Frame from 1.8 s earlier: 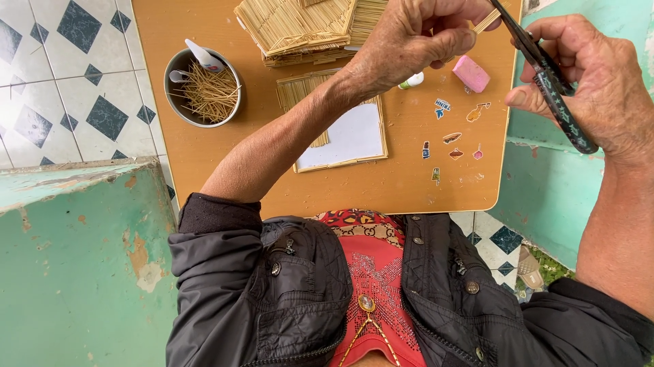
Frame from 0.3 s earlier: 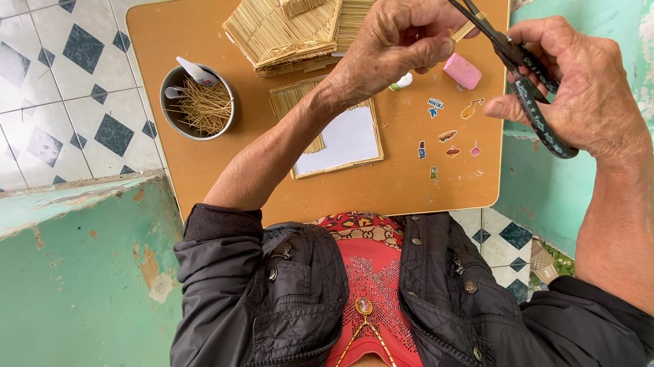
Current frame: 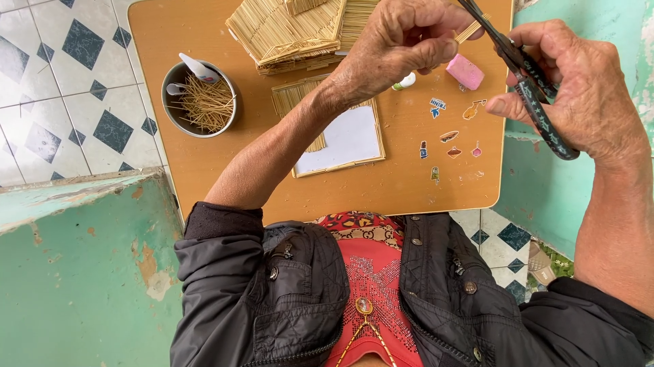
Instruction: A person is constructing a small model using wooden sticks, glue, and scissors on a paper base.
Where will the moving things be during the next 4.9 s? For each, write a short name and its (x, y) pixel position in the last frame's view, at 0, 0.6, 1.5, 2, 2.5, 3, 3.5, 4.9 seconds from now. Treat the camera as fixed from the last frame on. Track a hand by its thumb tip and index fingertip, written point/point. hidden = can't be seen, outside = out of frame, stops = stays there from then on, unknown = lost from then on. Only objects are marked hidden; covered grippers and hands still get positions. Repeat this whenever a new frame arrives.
black scissors: (516, 61) (521, 65) (551, 62) (514, 69) (516, 74) (515, 76) (514, 81) (508, 31)
small bundle of wooden sticks: (469, 31) (476, 33) (487, 38) (467, 31) (469, 35) (468, 37) (469, 42) (473, 2)
left hand: (455, 45)/(470, 40) (456, 50)/(477, 45) (472, 52)/(489, 42) (453, 45)/(467, 40) (456, 49)/(460, 51) (451, 53)/(465, 53) (449, 61)/(474, 54) (470, 24)/(471, 2)
right hand: (485, 111)/(511, 44) (504, 93)/(518, 51) (509, 75)/(534, 35) (476, 110)/(512, 56) (479, 112)/(510, 57) (480, 112)/(508, 58) (481, 109)/(496, 72) (460, 30)/(496, 7)

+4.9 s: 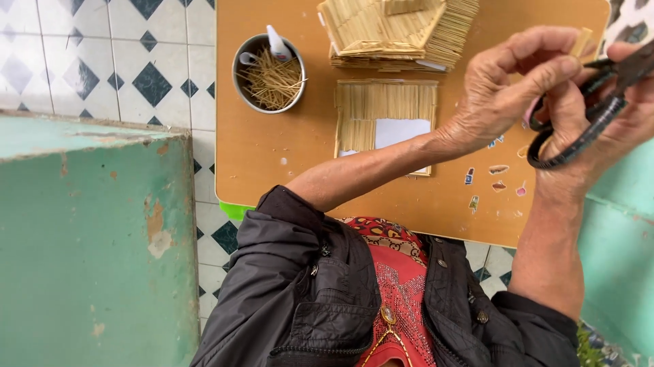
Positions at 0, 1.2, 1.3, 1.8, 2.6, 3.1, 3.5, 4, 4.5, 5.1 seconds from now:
black scissors: (613, 80) (603, 86) (624, 84) (580, 107) (569, 100) (565, 100) (563, 101) (569, 104) stops
small bundle of wooden sticks: (579, 44) (544, 105) (548, 93) (545, 48) (539, 67) (537, 68) (540, 72) (546, 74) stops
left hand: (570, 64)/(577, 43) (521, 111)/(534, 115) (526, 103)/(539, 105) (529, 61)/(543, 57) (516, 80)/(539, 61) (516, 83)/(539, 63) (522, 85)/(545, 68) (530, 85)/(555, 72) (527, 89)/(554, 79) (528, 90)/(554, 82)
right hand: (561, 68)/(607, 53) (543, 106)/(573, 68) (565, 96)/(604, 53) (546, 145)/(566, 89) (519, 143)/(572, 90) (519, 145)/(566, 93) (531, 136)/(563, 100) (533, 137)/(569, 104) (527, 147)/(567, 101) (530, 143)/(565, 104)

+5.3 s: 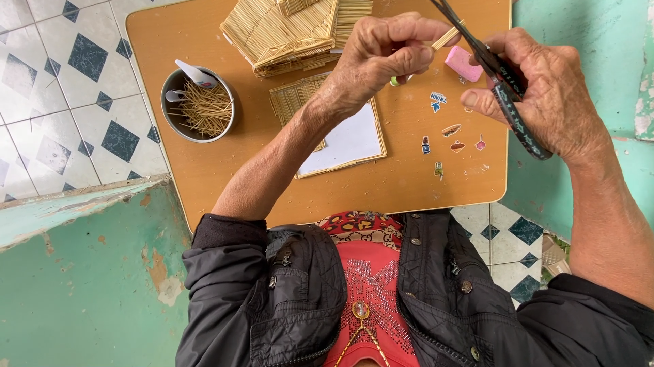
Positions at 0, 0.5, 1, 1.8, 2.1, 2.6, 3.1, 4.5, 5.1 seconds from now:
black scissors: (487, 61) (515, 59) (443, 105) (427, 115) stops
small bundle of wooden sticks: (446, 38) (443, 23) (350, 80) (363, 140) (361, 164) (339, 170) (345, 184) (286, 159) (278, 146)
green and white glue stick: (399, 80) (399, 80) (399, 80) (399, 80) (399, 80) (399, 80) (399, 80) (382, 104) (326, 125)
left hand: (431, 51)/(451, 35) (430, 38)/(445, 29) (346, 94)/(350, 87) (358, 145)/(359, 143) (354, 169)/(357, 169) (335, 175)/(336, 169) (335, 185)/(336, 186) (286, 165)/(287, 163) (277, 152)/(277, 153)
right hand: (466, 98)/(485, 58) (465, 72)/(503, 44) (436, 128)/(458, 104) (400, 135)/(404, 130) (367, 164)/(369, 160) (350, 170)/(354, 177) (352, 177)/(360, 179) (378, 115)/(388, 88) (323, 133)/(320, 117)

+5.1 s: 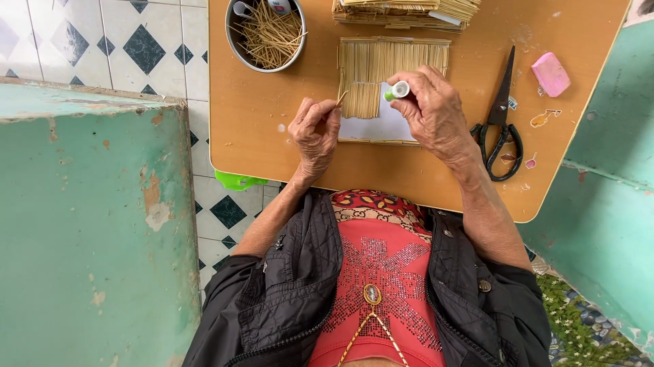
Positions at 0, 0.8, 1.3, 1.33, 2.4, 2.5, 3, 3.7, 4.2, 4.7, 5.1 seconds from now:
small bundle of wooden sticks: (341, 98) (340, 97) (381, 156) (382, 158) (383, 156) (382, 156) (383, 159) stops
green and white glue stick: (396, 92) (387, 102) (386, 106) (385, 107) (385, 86) (384, 86) (385, 94) (383, 110) (382, 117) (383, 107) (387, 92)
left hand: (338, 105)/(337, 105) (337, 104)/(338, 104) (371, 153)/(373, 155) (373, 155)/(376, 158) (374, 159)/(376, 158) (374, 159)/(376, 158) (373, 160)/(375, 159) (373, 163)/(375, 161) stops
right hand: (389, 100)/(394, 82) (377, 108)/(385, 92) (376, 115)/(382, 98) (376, 115)/(381, 98) (376, 95)/(383, 79) (376, 94)/(383, 78) (377, 101)/(384, 85) (374, 115)/(381, 99) (372, 124)/(379, 108) (375, 116)/(383, 99) (379, 99)/(390, 85)

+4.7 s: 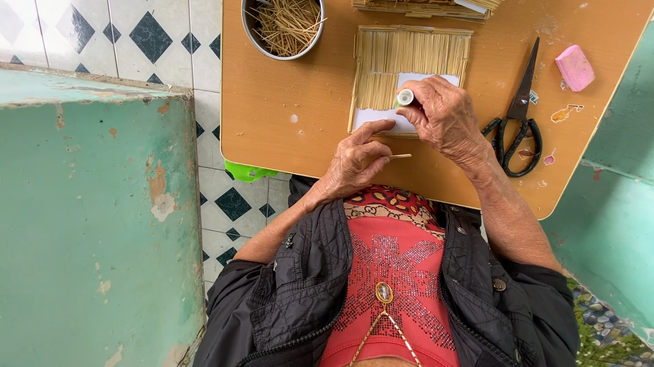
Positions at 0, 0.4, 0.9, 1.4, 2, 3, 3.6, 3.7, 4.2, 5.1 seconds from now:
green and white glue stick: (404, 99) (408, 84) (407, 73) (405, 91) (401, 105) (426, 78) (422, 87) (420, 85) (412, 80) (403, 104)
right hand: (394, 108)/(403, 91) (399, 91)/(411, 76) (395, 81)/(408, 67) (396, 99)/(406, 82) (391, 112)/(401, 96) (427, 72)/(432, 67) (415, 89)/(428, 82) (412, 89)/(426, 81) (402, 81)/(421, 78) (396, 106)/(409, 99)

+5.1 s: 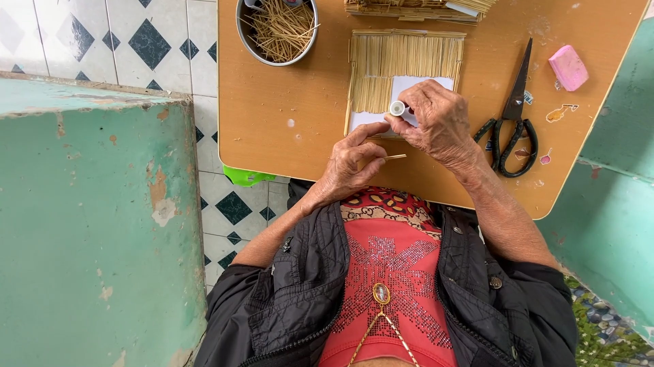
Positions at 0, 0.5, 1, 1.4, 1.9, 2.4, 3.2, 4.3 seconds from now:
small bundle of wooden sticks: (394, 156) (395, 158) (395, 158) (395, 158) (395, 157) (397, 158) (398, 159) (399, 112)
green and white glue stick: (398, 108) (404, 85) (405, 72) (401, 97) (514, 62) (565, 46) (520, 15) (518, 17)
left hand: (385, 158)/(387, 157) (386, 158)/(386, 161) (385, 158)/(386, 161) (386, 158)/(386, 159) (385, 158)/(386, 160) (387, 159)/(388, 161) (388, 161)/(390, 162) (397, 124)/(400, 125)
right hand: (391, 110)/(403, 103) (393, 91)/(412, 79) (394, 75)/(415, 74) (395, 98)/(407, 89) (507, 76)/(520, 57) (545, 52)/(571, 32) (500, 24)/(531, 5) (400, 113)/(404, 119)

